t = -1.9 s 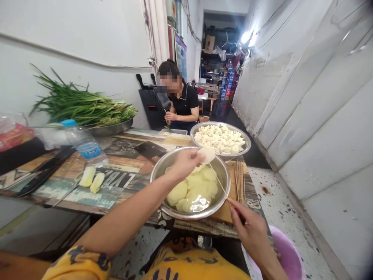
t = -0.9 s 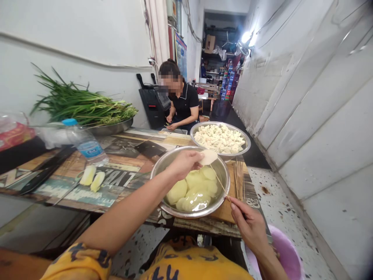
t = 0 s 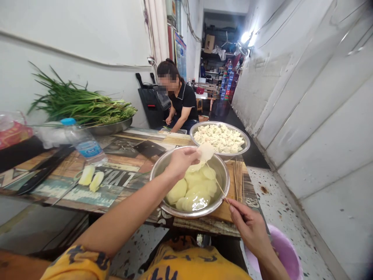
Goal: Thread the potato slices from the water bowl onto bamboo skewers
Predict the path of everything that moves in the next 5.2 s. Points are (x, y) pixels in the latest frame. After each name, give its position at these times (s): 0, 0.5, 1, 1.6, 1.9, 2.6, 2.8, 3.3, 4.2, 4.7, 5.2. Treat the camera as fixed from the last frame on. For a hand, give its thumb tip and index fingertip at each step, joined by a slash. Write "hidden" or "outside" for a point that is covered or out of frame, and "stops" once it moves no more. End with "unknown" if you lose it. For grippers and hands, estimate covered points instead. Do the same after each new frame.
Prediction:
bamboo skewer: (217, 182) (219, 184) (219, 185) (220, 184) (221, 186) (225, 186) (224, 189) (223, 183) (236, 182) (228, 192) (220, 188)
potato slice: (205, 152) (207, 154) (206, 155) (204, 158) (206, 158) (212, 160) (213, 161) (219, 171) (230, 169) (223, 182) (218, 185)
potato slice: hidden hidden hidden hidden hidden hidden hidden hidden hidden (205, 156) (202, 148)
left hand: (205, 152)/(202, 153) (207, 156)/(206, 156) (207, 154)/(204, 155) (205, 153)/(207, 155) (206, 154)/(208, 157) (211, 159)/(211, 164) (211, 161)/(213, 166) (217, 170)/(215, 178) (213, 181)/(212, 180) (209, 152)/(205, 155) (203, 145)/(198, 148)
right hand: (231, 208)/(224, 201) (229, 210)/(222, 203) (228, 207)/(221, 200) (232, 205)/(224, 199) (230, 207)/(222, 201) (233, 207)/(228, 203) (232, 210)/(224, 205) (230, 199)/(223, 197) (241, 197)/(234, 192) (236, 210)/(229, 206) (233, 212)/(225, 208)

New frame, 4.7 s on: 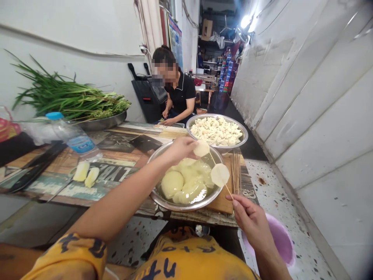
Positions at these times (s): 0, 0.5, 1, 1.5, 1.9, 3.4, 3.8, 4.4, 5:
bamboo skewer: (224, 184) (216, 181) (215, 181) (217, 174) (218, 175) (219, 174) (229, 169) (232, 171) (220, 179)
potato slice: (220, 175) (214, 178) (212, 176) (216, 173) (217, 173) (214, 166) (225, 161) (227, 164) (218, 176)
potato slice: (201, 149) (197, 140) (200, 142) (200, 141) (200, 141) (209, 151) (222, 147) (224, 151) (212, 165)
left hand: (205, 144)/(201, 148) (199, 137)/(194, 141) (199, 143)/(200, 145) (196, 138)/(197, 139) (197, 141)/(199, 141) (206, 148)/(204, 151) (205, 155)/(205, 158) (208, 162)/(207, 164) (198, 138)/(196, 140)
right hand: (233, 202)/(226, 198) (229, 204)/(222, 200) (226, 201)/(216, 200) (229, 198)/(221, 191) (231, 196)/(224, 192) (227, 188)/(217, 187) (236, 185)/(229, 181) (241, 190)/(233, 185) (235, 199)/(229, 196)

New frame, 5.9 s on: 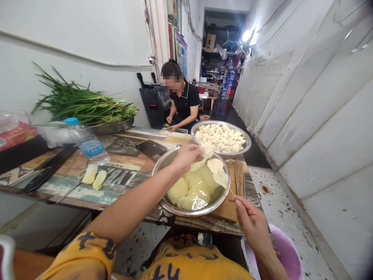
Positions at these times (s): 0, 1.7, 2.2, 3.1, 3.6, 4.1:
bamboo skewer: (223, 180) hidden hidden (225, 169) (222, 173) hidden
potato slice: (215, 166) hidden hidden (216, 153) stops
potato slice: (206, 151) (208, 148) (208, 149) (210, 140) (208, 143) hidden
left hand: (207, 149)/(203, 150) (204, 143)/(209, 150) (208, 146)/(212, 149) (229, 175)/(226, 180) (217, 154)/(220, 157) (216, 151)/(221, 154)

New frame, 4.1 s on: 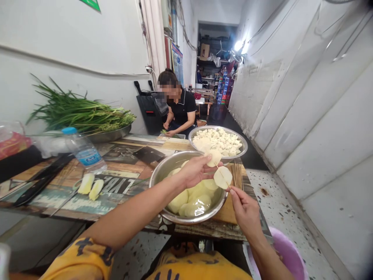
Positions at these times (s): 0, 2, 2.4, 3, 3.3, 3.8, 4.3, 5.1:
potato slice: (213, 158) hidden (183, 174) hidden hidden hidden hidden hidden
bamboo skewer: hidden (237, 178) (242, 184) (243, 179) (250, 182) (223, 184) (221, 183) (221, 181)
potato slice: hidden hidden hidden (212, 181) (212, 171) (206, 153) (205, 152) (211, 155)
left hand: (214, 156)/(219, 159) (210, 176)/(209, 178) (217, 194)/(213, 190) (217, 180)/(217, 185) (215, 170)/(214, 170) (206, 153)/(204, 152) (205, 151)/(203, 150) (211, 157)/(208, 155)

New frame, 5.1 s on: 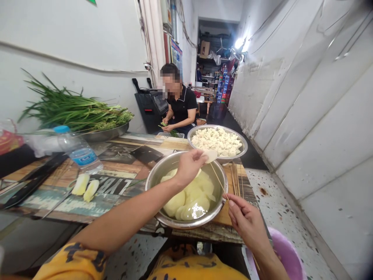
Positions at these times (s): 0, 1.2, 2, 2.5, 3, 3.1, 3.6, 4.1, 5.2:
potato slice: (210, 156) (211, 158) (210, 158) (209, 157) (212, 160) (212, 159) (214, 161) (216, 163) hidden
left hand: (210, 158)/(207, 156) (212, 158)/(207, 159) (211, 158)/(206, 159) (207, 158)/(206, 157) (211, 162)/(212, 162) (212, 161)/(212, 162) (214, 164)/(212, 166) (212, 163)/(210, 164) (212, 197)/(212, 195)
right hand: (229, 200)/(222, 197) (230, 196)/(223, 200) (233, 199)/(229, 203) (232, 204)/(224, 196) (233, 198)/(226, 201) stops

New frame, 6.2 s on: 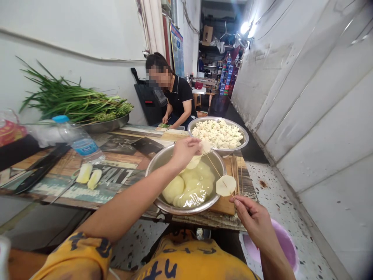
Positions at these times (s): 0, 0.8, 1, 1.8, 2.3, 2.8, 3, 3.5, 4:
bamboo skewer: (220, 177) (221, 174) (221, 174) (221, 175) (226, 173) (234, 168) (232, 164) (232, 175) (233, 175)
potato slice: (226, 185) (225, 184) (226, 183) (227, 184) (226, 173) (236, 172) (236, 174) (233, 177) (234, 178)
potato slice: (204, 147) (207, 147) (206, 147) (206, 149) (219, 154) (229, 152) (229, 154) (225, 158) (226, 159)
left hand: (203, 144)/(201, 142) (205, 147)/(204, 145) (204, 145)/(202, 144) (203, 147)/(204, 146) (211, 153)/(212, 155) (209, 192)/(213, 187) (215, 172)/(211, 174) (209, 168)/(207, 172) (211, 175)/(205, 176)
right hand: (235, 203)/(229, 201) (235, 201)/(228, 198) (234, 201)/(229, 197) (235, 201)/(229, 196) (234, 188)/(228, 187) (242, 190)/(236, 188) (242, 191)/(236, 189) (240, 194)/(235, 192) (241, 194)/(235, 194)

